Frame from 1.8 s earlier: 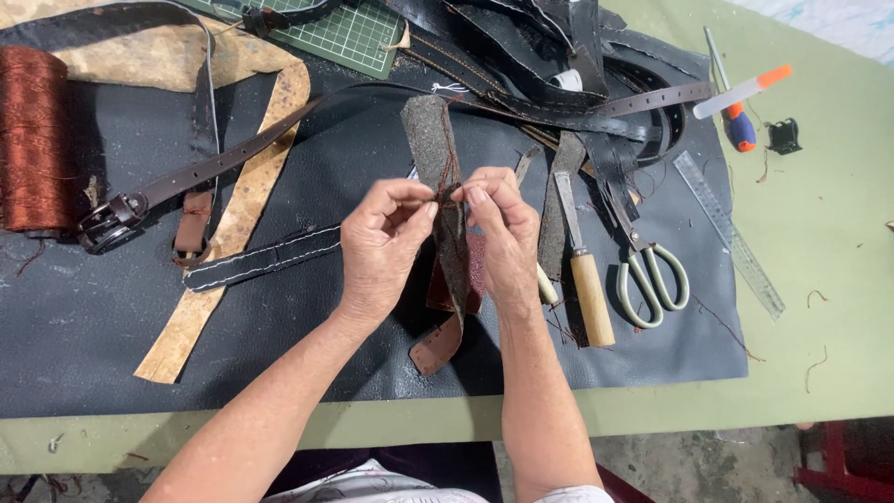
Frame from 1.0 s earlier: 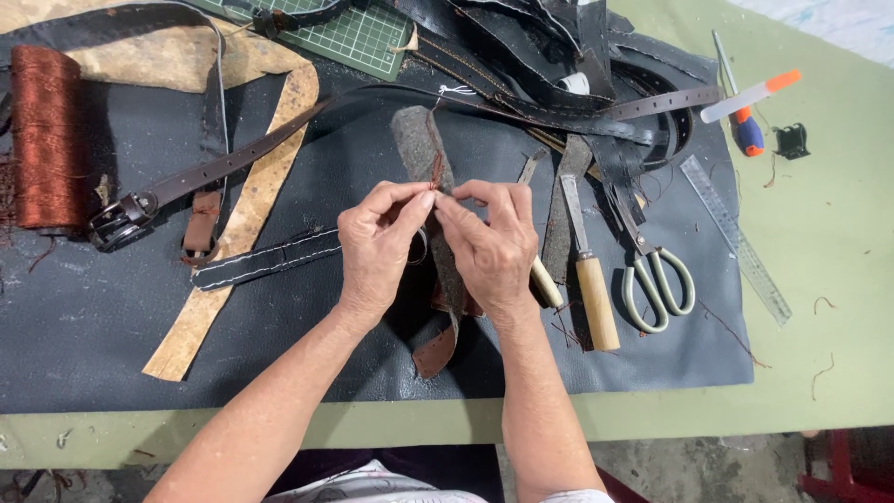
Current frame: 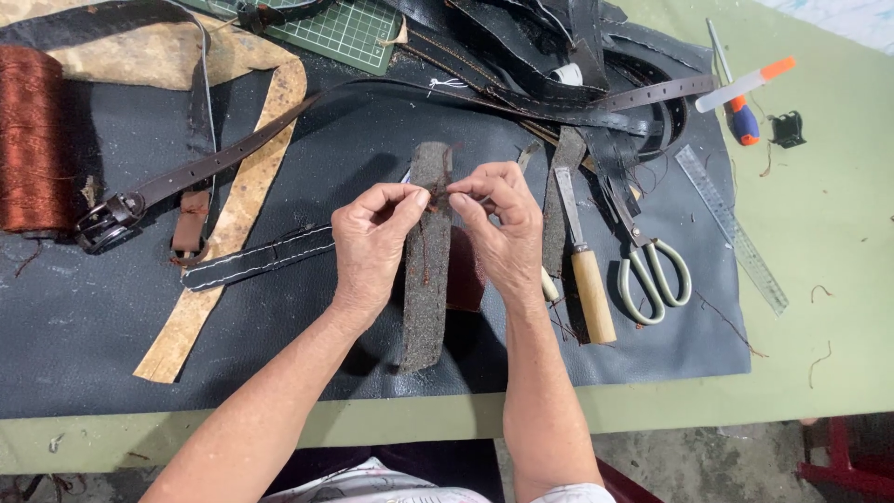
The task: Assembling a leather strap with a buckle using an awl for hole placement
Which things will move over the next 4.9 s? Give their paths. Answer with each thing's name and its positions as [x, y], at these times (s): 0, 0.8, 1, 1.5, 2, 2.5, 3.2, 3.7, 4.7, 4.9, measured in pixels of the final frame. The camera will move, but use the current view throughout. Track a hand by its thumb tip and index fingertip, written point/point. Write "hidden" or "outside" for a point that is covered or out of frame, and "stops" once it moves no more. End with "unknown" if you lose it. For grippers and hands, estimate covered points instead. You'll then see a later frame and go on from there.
brown leather strap with grey backing: [427, 251] [434, 257] [433, 251] [420, 242] [424, 252] [429, 253] [416, 229] [417, 239] stops
left hand: [426, 198]/[424, 195] [437, 204]/[437, 201] [433, 203]/[433, 199] [415, 183]/[418, 180] [434, 195]/[435, 197] [427, 192]/[429, 190] [400, 181]/[404, 161] [413, 198]/[384, 136] [410, 186]/[391, 156] [402, 178]/[383, 152]
right hand: [452, 193]/[450, 185] [466, 186]/[465, 199] [454, 189]/[453, 200] [421, 215]/[411, 182] [438, 197]/[443, 185] [452, 192]/[450, 194] [438, 214]/[447, 200] [441, 220]/[451, 196] [420, 205]/[432, 171] [430, 204]/[429, 209]

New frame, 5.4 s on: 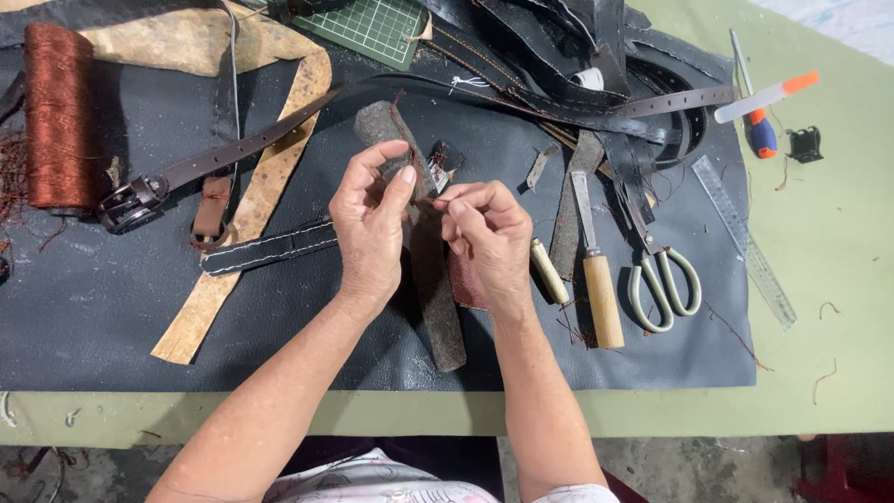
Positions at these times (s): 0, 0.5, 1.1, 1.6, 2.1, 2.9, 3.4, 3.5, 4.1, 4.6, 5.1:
brown leather strap with grey backing: [423, 235] [433, 236] [427, 225] [426, 214] [480, 222] [479, 261] [453, 217] [443, 211] [568, 266] [422, 261] [541, 228]
black strap with white stitching and backing: [314, 238] [314, 238] [314, 238] [314, 238] [314, 238] [314, 238] [314, 238] [314, 238] [378, 226] [387, 231] [353, 327]
left hand: [413, 172]/[402, 149] [420, 174]/[412, 153] [401, 164]/[394, 140] [400, 155]/[382, 122] [486, 217]/[484, 184] [494, 245]/[485, 239] [429, 294]/[409, 308] [389, 298]/[382, 300] [381, 244]/[376, 230] [363, 252]/[382, 246] [360, 289]/[324, 298]
right hand: [452, 202]/[459, 210] [468, 191]/[470, 198] [453, 208]/[456, 214] [449, 220]/[452, 219] [506, 130]/[503, 150] [651, 218]/[536, 162] [487, 139]/[481, 130] [478, 136]/[471, 128] [617, 184]/[598, 182] [388, 181]/[381, 171] [559, 104]/[554, 109]

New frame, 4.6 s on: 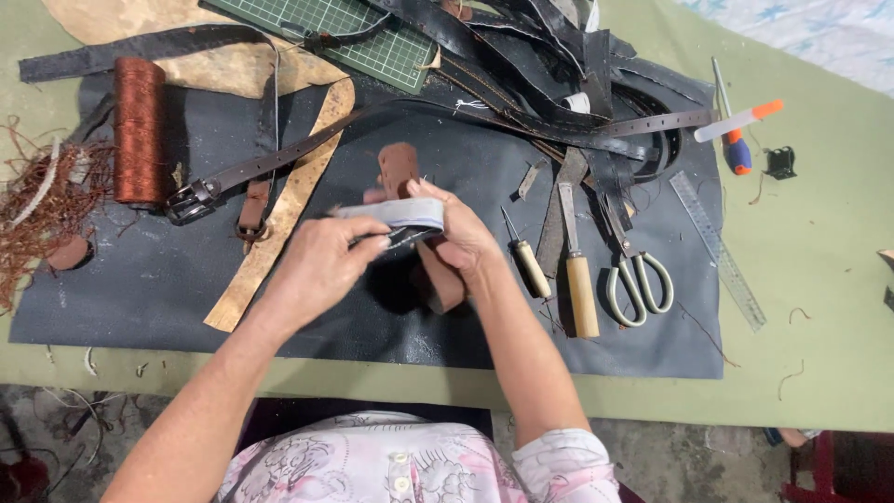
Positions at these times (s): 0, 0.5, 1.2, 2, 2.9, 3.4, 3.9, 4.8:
brown leather strap with grey backing: [426, 249] [521, 223] [586, 228] [582, 188] stops
black strap with white stitching and backing: [398, 217] [370, 291] [381, 290] [413, 272] [349, 257] [345, 255] [408, 249] [421, 243]
small black leather keeper strip: [531, 179] [530, 179] [529, 180] [509, 161] [482, 205] [486, 204] [469, 205] [454, 185]
left hand: [378, 238]/[393, 234] [374, 270]/[344, 278] [399, 248]/[381, 188] [482, 192]/[466, 170] [437, 191]/[439, 197] [448, 194]/[433, 175] [453, 203]/[442, 186] [449, 191]/[439, 176]
right hand: [400, 182]/[394, 174] [536, 125]/[533, 129] [540, 162]/[544, 138] [532, 161]/[540, 166] [477, 201]/[489, 198] [475, 193]/[488, 193] [461, 201]/[474, 196] [458, 191]/[456, 174]

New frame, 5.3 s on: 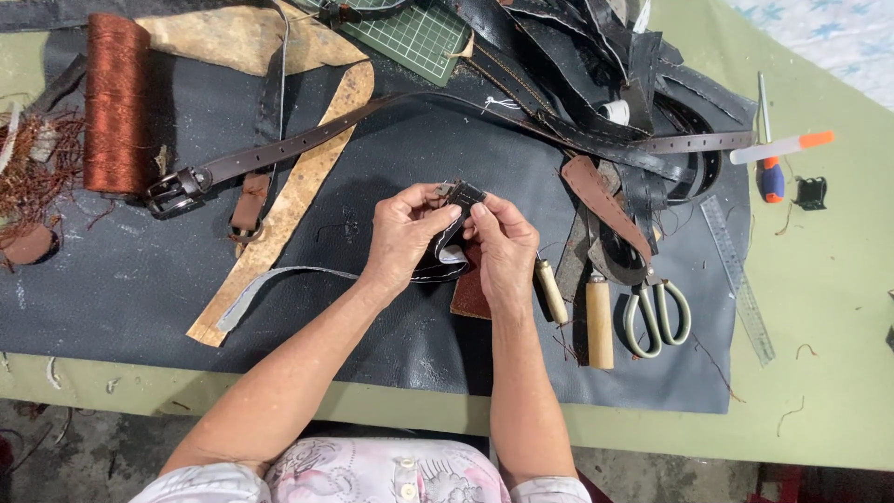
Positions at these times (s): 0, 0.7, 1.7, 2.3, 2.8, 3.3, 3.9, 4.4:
left hand: [464, 210]/[455, 187] [443, 197]/[434, 184] [463, 215]/[458, 202] [445, 189]/[442, 190] [447, 191]/[438, 186] [456, 202]/[447, 195] [455, 202]/[425, 172] [464, 206]/[457, 185]
right hand: [476, 209]/[478, 195] [487, 208]/[488, 200] [469, 211]/[472, 209] [473, 211]/[472, 207] [490, 202]/[497, 186] [471, 215]/[476, 202] [474, 215]/[481, 204] [478, 214]/[485, 203]

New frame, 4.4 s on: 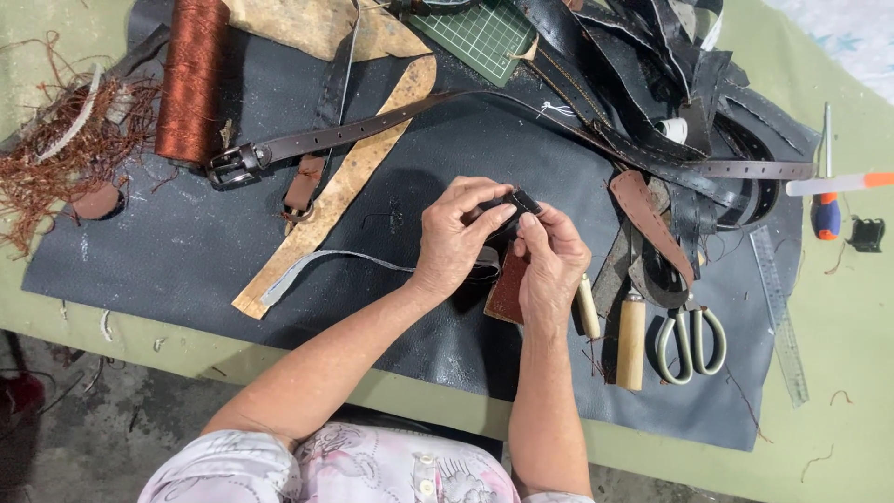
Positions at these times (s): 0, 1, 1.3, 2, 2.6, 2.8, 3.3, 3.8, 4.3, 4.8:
black strap with white stitching and backing: [483, 265] [485, 270] [475, 273] [408, 264] [412, 265] [412, 265] [399, 262] [476, 260] [474, 267] [472, 268]
small black leather keeper strip: [522, 203] [530, 207] [515, 202] [534, 233] [536, 238] [530, 235] [532, 233] [521, 236] [519, 236] [512, 240]
left hand: [514, 207]/[509, 186] [521, 219]/[518, 198] [507, 214]/[507, 199] [520, 224]/[531, 220] [523, 229]/[536, 226] [521, 223]/[534, 222] [518, 224]/[536, 214] [511, 229]/[520, 215] [509, 238]/[515, 215] [505, 239]/[512, 220]
right hand: [524, 217]/[531, 207] [528, 216]/[534, 207] [522, 218]/[525, 204] [533, 236]/[541, 220] [552, 245]/[542, 225] [543, 245]/[537, 223] [533, 229]/[531, 222] [527, 230]/[527, 222] [521, 228]/[518, 232] [518, 231]/[512, 234]

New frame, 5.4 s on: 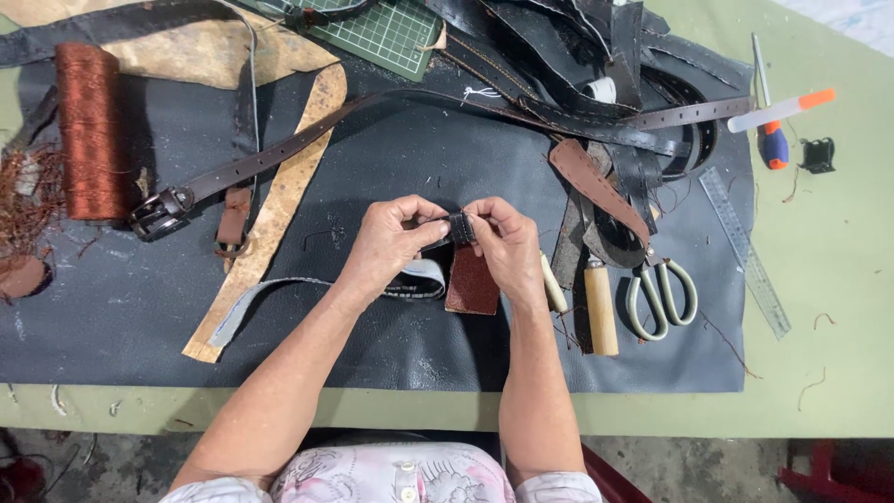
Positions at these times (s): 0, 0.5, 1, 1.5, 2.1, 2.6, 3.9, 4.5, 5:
black strap with white stitching and backing: [423, 291] [417, 294] [405, 282] [411, 279] [414, 285] [410, 286] [417, 291] [418, 284] [420, 282]
small black leather keeper strip: [461, 229] [480, 213] [448, 211] [448, 211] [448, 211] [448, 211] [448, 211] [448, 204] [464, 191]
black belt with buckle and brown tab: [332, 13] [332, 13] [332, 13] [334, 16] [374, 53] [361, 63] [331, 68] stops
left hand: [448, 229]/[448, 215] [421, 199]/[420, 190] [441, 190]/[438, 180] [438, 197]/[439, 192] [445, 197]/[447, 186] [446, 192]/[444, 187] [414, 160]/[418, 159] [424, 168]/[425, 168] [435, 176]/[433, 171]
right hand: [471, 216]/[465, 220] [489, 206]/[482, 204] [423, 137]/[415, 116] [336, 23]/[332, 20] [376, 55]/[366, 59] [356, 61]/[339, 53] [459, 198]/[460, 199] [446, 215]/[450, 216] [463, 202]/[464, 209]

